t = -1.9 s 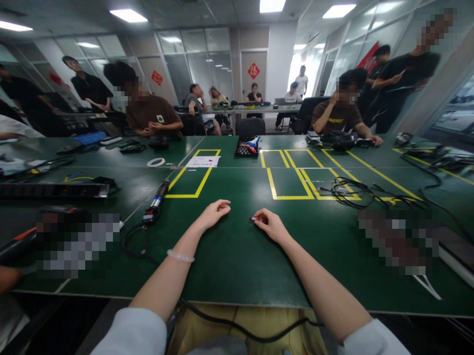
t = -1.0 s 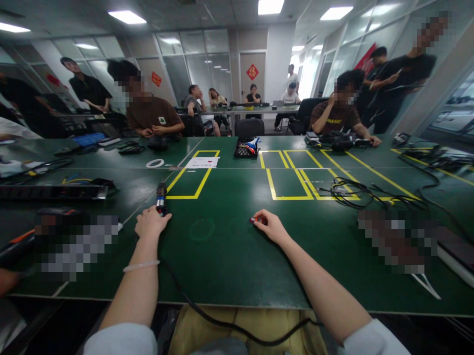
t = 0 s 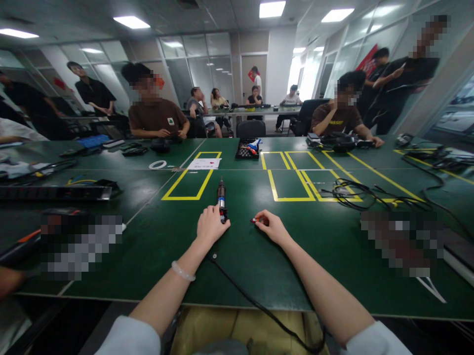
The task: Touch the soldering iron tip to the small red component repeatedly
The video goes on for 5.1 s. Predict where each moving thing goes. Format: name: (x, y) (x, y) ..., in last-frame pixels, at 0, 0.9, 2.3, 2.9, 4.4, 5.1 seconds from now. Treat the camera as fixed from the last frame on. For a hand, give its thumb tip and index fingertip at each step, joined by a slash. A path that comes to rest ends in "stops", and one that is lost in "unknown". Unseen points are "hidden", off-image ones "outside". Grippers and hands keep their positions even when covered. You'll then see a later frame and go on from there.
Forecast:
black corded soldering iron with blue label: (221, 202) (250, 204) (190, 204) (164, 204) stops
left hand: (227, 220)/(220, 209) (253, 226)/(250, 210) (193, 215)/(185, 205) (167, 214)/(161, 215) (256, 219)/(253, 224) (255, 224)/(253, 221)

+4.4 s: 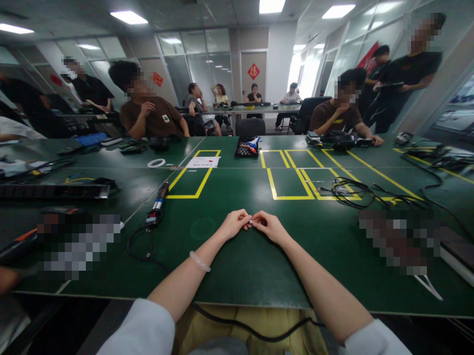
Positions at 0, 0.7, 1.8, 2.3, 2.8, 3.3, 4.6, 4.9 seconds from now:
black corded soldering iron with blue label: (158, 204) (158, 204) (158, 204) (158, 204) (158, 204) (158, 204) (169, 201) (197, 200)
left hand: (253, 217)/(250, 222) (252, 222)/(250, 220) (252, 224)/(250, 222) (252, 222)/(252, 221) (251, 223)/(249, 221) (231, 212)/(233, 210) (183, 212)/(167, 208) (207, 212)/(197, 204)

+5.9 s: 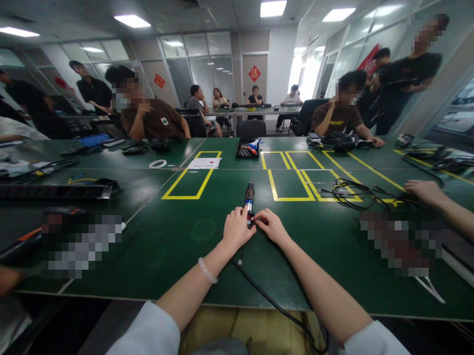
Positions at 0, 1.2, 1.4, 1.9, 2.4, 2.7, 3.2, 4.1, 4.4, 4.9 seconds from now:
black corded soldering iron with blue label: (248, 204) (247, 204) (235, 201) (172, 200) (153, 203) stops
left hand: (253, 225)/(249, 208) (253, 218)/(246, 203) (241, 214)/(234, 201) (177, 211)/(168, 205) (157, 211)/(150, 214) (215, 207)/(215, 207) (256, 222)/(254, 224) (256, 221)/(253, 221) (255, 220)/(253, 222) (252, 215)/(253, 220)

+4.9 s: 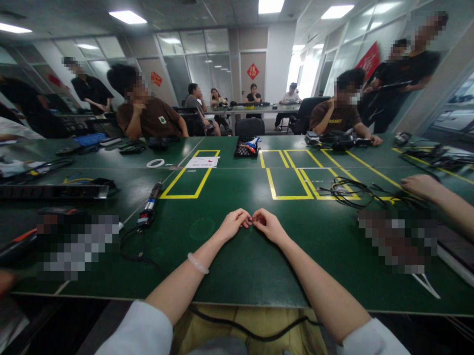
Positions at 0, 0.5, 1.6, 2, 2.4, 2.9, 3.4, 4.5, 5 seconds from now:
black corded soldering iron with blue label: (150, 204) (150, 204) (150, 204) (150, 204) (150, 204) (150, 204) (150, 204) (159, 202) (211, 198)
left hand: (249, 214)/(250, 219) (252, 222)/(250, 220) (250, 222)/(250, 219) (250, 223)/(249, 219) (250, 223)/(249, 219) (251, 222)/(250, 218) (248, 220)/(248, 216) (172, 213)/(155, 210) (217, 215)/(208, 204)

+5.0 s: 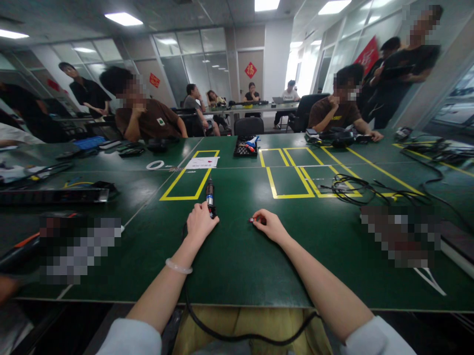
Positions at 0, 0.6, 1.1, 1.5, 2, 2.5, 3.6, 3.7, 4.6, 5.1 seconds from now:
black corded soldering iron with blue label: (210, 199) (246, 201) (246, 202) (246, 202) (245, 202) (245, 202) (163, 205) (161, 205) stops
left hand: (216, 216)/(207, 205) (251, 222)/(246, 204) (252, 223)/(247, 204) (252, 221)/(247, 204) (253, 221)/(246, 203) (254, 219)/(246, 204) (172, 214)/(160, 210) (169, 213)/(159, 214) (252, 216)/(254, 210) (250, 220)/(248, 222)

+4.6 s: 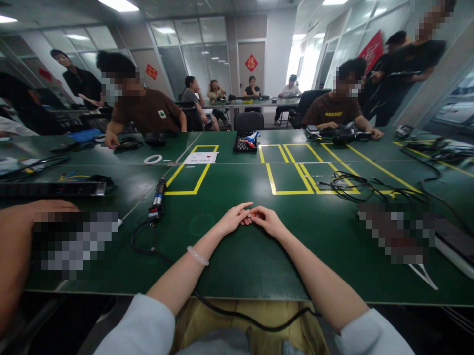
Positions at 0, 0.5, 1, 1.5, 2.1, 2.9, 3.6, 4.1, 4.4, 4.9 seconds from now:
left hand: (251, 211)/(254, 205) (249, 214)/(247, 216) (250, 216)/(249, 216) (250, 219)/(248, 214) (247, 220)/(248, 214) (248, 220)/(246, 217) (250, 216)/(250, 215) (250, 213)/(249, 213) (252, 218)/(250, 213) (250, 218)/(248, 214)

